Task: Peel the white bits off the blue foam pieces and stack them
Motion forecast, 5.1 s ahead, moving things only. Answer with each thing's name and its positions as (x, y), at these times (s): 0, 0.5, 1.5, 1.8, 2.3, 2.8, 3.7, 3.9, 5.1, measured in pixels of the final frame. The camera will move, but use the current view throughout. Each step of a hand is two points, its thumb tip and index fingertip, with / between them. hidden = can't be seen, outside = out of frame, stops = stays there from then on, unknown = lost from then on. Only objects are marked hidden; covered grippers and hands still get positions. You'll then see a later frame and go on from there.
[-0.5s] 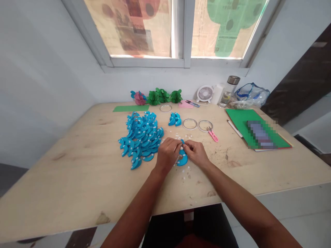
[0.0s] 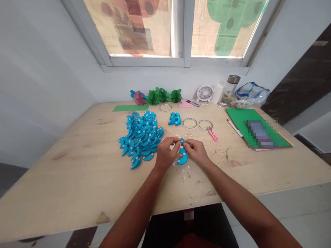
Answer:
blue curved foam piece: (183, 154) (186, 148) (180, 143) (183, 143) (182, 143) (181, 143) (181, 137) (181, 137) (186, 132)
left hand: (179, 143)/(181, 142) (185, 148)/(185, 143) (179, 140)/(179, 140) (181, 142)/(181, 141) (180, 142)/(180, 140) (179, 141)/(179, 139) (179, 141)/(177, 135) (180, 142)/(178, 135) (182, 142)/(182, 141)
right hand: (183, 145)/(183, 149) (187, 140)/(187, 145) (186, 142)/(183, 138) (188, 139)/(186, 143) (189, 138)/(184, 142) (189, 138)/(185, 139) (184, 145)/(182, 146) (183, 148)/(183, 149) (186, 140)/(184, 146)

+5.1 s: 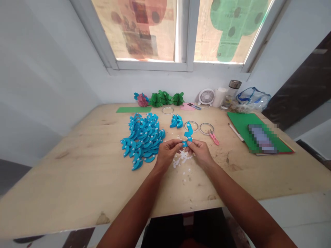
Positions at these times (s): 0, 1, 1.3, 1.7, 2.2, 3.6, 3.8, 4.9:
blue curved foam piece: (188, 135) (188, 135) (188, 135) (189, 135) (188, 135) (188, 137) (184, 140) (175, 150)
left hand: (184, 144)/(184, 144) (183, 144)/(183, 145) (182, 144)/(183, 144) (184, 146)/(184, 144) (184, 145)/(183, 145) (184, 145)/(184, 145) (180, 142)/(180, 137) (172, 137)/(173, 140)
right hand: (187, 142)/(186, 149) (186, 143)/(185, 149) (186, 143)/(185, 149) (186, 143)/(185, 149) (186, 144)/(185, 150) (188, 141)/(190, 152) (184, 145)/(187, 155) (177, 154)/(184, 165)

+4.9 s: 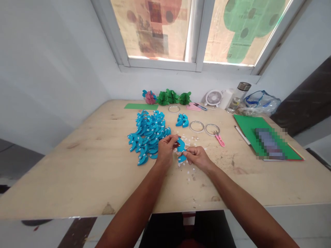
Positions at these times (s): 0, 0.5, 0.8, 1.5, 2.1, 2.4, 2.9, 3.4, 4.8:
blue curved foam piece: (182, 149) (185, 144) (186, 146) (189, 143) (190, 144) (189, 145) (191, 150) (190, 153) (191, 155)
left hand: (179, 136)/(180, 139) (186, 141)/(184, 143) (186, 142)/(185, 144) (190, 146)/(187, 140) (190, 145)/(188, 141) (189, 146)/(188, 142) (192, 150)/(190, 146) (189, 144)/(187, 141) (187, 144)/(189, 145)
right hand: (183, 153)/(189, 163) (188, 147)/(190, 159) (188, 148)/(193, 160) (192, 144)/(195, 155) (192, 144)/(195, 156) (193, 143)/(194, 153) (194, 143)/(191, 145) (191, 146)/(190, 148) (191, 147)/(189, 147)

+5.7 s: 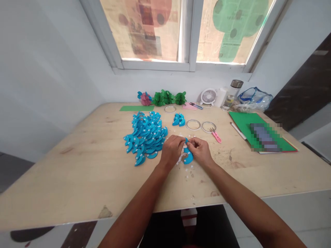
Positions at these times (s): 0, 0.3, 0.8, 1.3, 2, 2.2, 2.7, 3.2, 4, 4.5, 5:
blue curved foam piece: (188, 153) (188, 153) (191, 146) (191, 146) (189, 138) (189, 137) (189, 137) (188, 137) (191, 137) (192, 136) (189, 131)
left hand: (183, 141)/(186, 142) (183, 140)/(186, 142) (178, 139)/(182, 140) (190, 144)/(188, 143) (187, 142)/(187, 142) (188, 143)/(189, 142) (187, 143)/(188, 144) (186, 144)/(186, 145) (178, 140)/(178, 142) (186, 145)/(185, 143) (185, 141)/(182, 140)
right hand: (187, 144)/(187, 146) (187, 144)/(187, 147) (191, 138)/(191, 140) (191, 138)/(190, 139) (191, 140)/(190, 142) (191, 140)/(189, 142) (191, 141)/(188, 143) (191, 141)/(188, 143) (194, 138)/(191, 140) (194, 137)/(192, 138) (189, 139)/(189, 143)

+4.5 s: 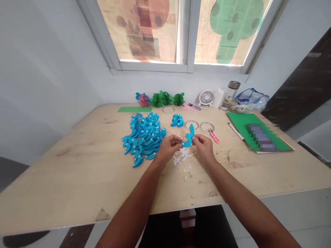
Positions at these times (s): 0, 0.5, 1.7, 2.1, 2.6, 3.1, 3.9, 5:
right hand: (192, 138)/(190, 139) (188, 140)/(187, 144) (186, 143)/(187, 147) (186, 143)/(188, 147) (187, 142)/(191, 147) (186, 143)/(189, 148) stops

